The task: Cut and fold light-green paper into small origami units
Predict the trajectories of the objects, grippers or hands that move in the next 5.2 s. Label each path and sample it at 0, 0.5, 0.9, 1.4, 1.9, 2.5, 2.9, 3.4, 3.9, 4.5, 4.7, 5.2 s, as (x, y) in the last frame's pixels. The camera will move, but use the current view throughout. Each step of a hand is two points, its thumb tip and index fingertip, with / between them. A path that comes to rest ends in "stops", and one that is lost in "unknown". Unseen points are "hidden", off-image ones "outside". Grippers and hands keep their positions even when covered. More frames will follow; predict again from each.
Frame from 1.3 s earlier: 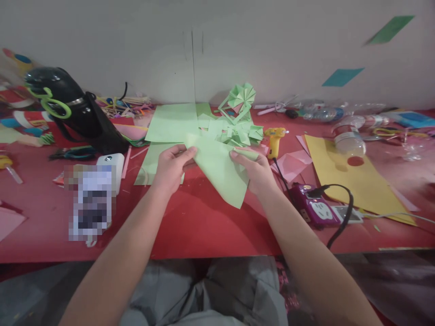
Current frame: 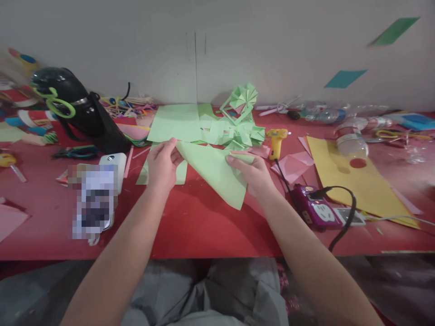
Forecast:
light-green folded paper triangle: (217, 168) (220, 168) (220, 171) (219, 165) (221, 164) (222, 164) (222, 159) (225, 156) (226, 154) (228, 149) (225, 145) (212, 152)
left hand: (177, 136)/(176, 144) (187, 138)/(193, 144) (196, 141)/(195, 154) (203, 150)/(199, 158) (208, 155)/(205, 156) (212, 157)/(209, 160) (215, 159)/(211, 166) (218, 161)/(211, 169) (221, 164)/(215, 168) (221, 165)/(215, 168) (210, 156)/(208, 162) (194, 151)/(192, 152)
right hand: (228, 156)/(229, 155) (232, 154)/(233, 153) (230, 154)/(231, 153) (234, 151)/(237, 150) (235, 151)/(238, 149) (235, 149)/(239, 147) (237, 147)/(241, 147) (240, 146)/(243, 146) (242, 145)/(244, 145) (247, 143)/(248, 142) (244, 145)/(246, 143) (229, 156)/(231, 156)

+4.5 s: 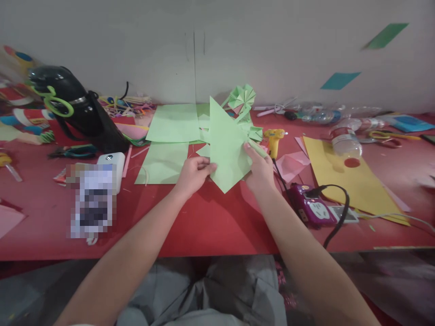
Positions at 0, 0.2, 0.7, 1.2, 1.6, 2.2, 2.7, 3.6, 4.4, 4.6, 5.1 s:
light-green folded paper triangle: (227, 149) (224, 145) (211, 151) (210, 151) (204, 160) (196, 178) (189, 194) (193, 196) (183, 176) (188, 181) (194, 184)
left hand: (220, 164)/(214, 167) (209, 156)/(207, 161) (193, 150)/(191, 151) (192, 151)/(189, 151) (187, 153)/(185, 154) (182, 160)/(184, 164) (182, 172)/(183, 175) (190, 170)/(191, 175) (173, 157)/(172, 162) (187, 163)/(188, 162) (195, 164)/(195, 167)
right hand: (245, 143)/(246, 142) (242, 144)/(244, 142) (228, 155)/(230, 155) (226, 156)/(227, 158) (230, 152)/(230, 151) (224, 160)/(224, 153) (219, 178)/(216, 179) (220, 186)/(222, 191) (224, 158)/(222, 160) (220, 160)/(220, 165) (222, 161)/(218, 165)

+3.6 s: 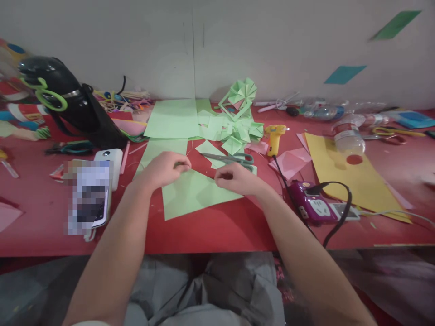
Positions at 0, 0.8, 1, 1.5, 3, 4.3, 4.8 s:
light-green folded paper triangle: (192, 193) (182, 173) (187, 178) (192, 181) (214, 160) (211, 164) (219, 152)
left hand: (189, 167)/(190, 172) (171, 153)/(170, 158) (186, 159)/(187, 158) (194, 160)/(194, 164) (195, 150)/(190, 147) (196, 155)/(200, 156) (212, 153)/(213, 153)
right hand: (219, 183)/(221, 188) (223, 155)/(222, 157) (219, 156)/(219, 162) (221, 157)/(217, 162) (226, 154)/(222, 153) (238, 141)/(227, 141) (224, 152)/(224, 155)

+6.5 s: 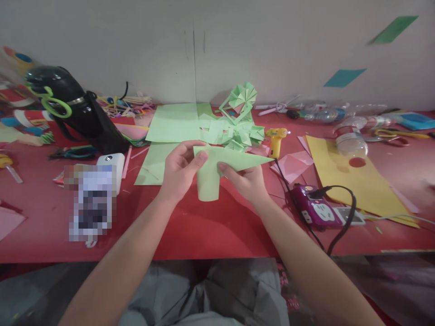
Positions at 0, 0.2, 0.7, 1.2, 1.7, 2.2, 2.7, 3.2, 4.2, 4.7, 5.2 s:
light-green folded paper triangle: (215, 165) (215, 165) (213, 165) (214, 166) (215, 165) (212, 163) (211, 203) (218, 180) (218, 201) (212, 177) (215, 191)
left hand: (209, 153)/(206, 148) (209, 154)/(206, 146) (211, 155)/(203, 150) (202, 148)/(202, 150) (201, 148)/(200, 151) (202, 153)/(198, 155) (216, 186)/(213, 191) (195, 170)/(191, 175) (201, 169)/(202, 174) (186, 155)/(184, 160) (206, 172)/(209, 173)
right hand: (221, 164)/(218, 165) (221, 164)/(218, 164) (217, 166)/(215, 161) (218, 165)/(217, 163) (221, 162)/(222, 166) (216, 169)/(218, 160) (212, 180)/(215, 182) (226, 160)/(230, 165) (223, 180)/(226, 186) (225, 161)/(223, 163) (216, 173)/(213, 179)

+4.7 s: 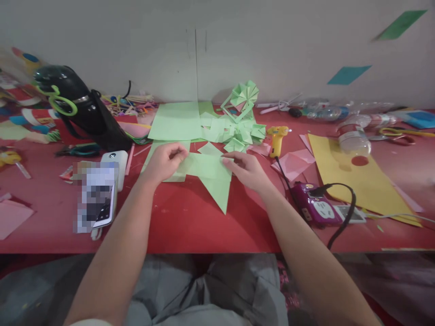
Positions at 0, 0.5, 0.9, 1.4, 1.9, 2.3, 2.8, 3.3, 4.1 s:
light-green folded paper triangle: (212, 174) (215, 188) (217, 173) (212, 160) (204, 174) (207, 188) stops
left hand: (186, 153)/(185, 158) (206, 169)/(209, 170) (186, 162)/(186, 164) (202, 156)/(202, 136) (197, 168)/(210, 144) (202, 180)/(216, 159) (198, 180)/(205, 168) (203, 175)/(210, 165) (205, 172)/(213, 164)
right hand: (225, 158)/(223, 161) (216, 170)/(213, 176) (227, 160)/(226, 168) (227, 154)/(226, 146) (219, 156)/(214, 162) (212, 166)/(219, 172) (216, 172)/(218, 155) (226, 164)/(225, 158) (227, 169)/(223, 159)

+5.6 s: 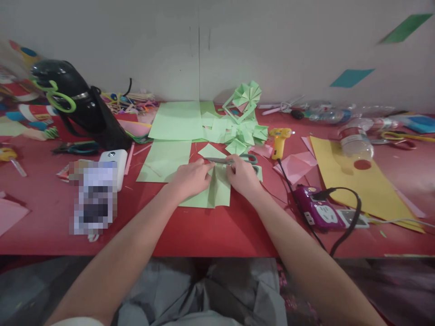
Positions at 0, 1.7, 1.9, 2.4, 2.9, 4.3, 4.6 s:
light-green folded paper triangle: (211, 191) (206, 188) (207, 190) (208, 191) (203, 181) (222, 201) (225, 196)
left hand: (206, 173)/(213, 164) (215, 157)/(213, 160) (214, 156)/(213, 161) (211, 159)/(211, 164) (214, 147)/(212, 150) (208, 178)/(211, 181) (198, 177)/(199, 180)
right hand: (230, 167)/(225, 161) (222, 158)/(219, 160) (221, 160)/(220, 162) (222, 161)/(220, 164) (226, 152)/(217, 157) (216, 180)/(220, 185) (221, 179)/(221, 183)

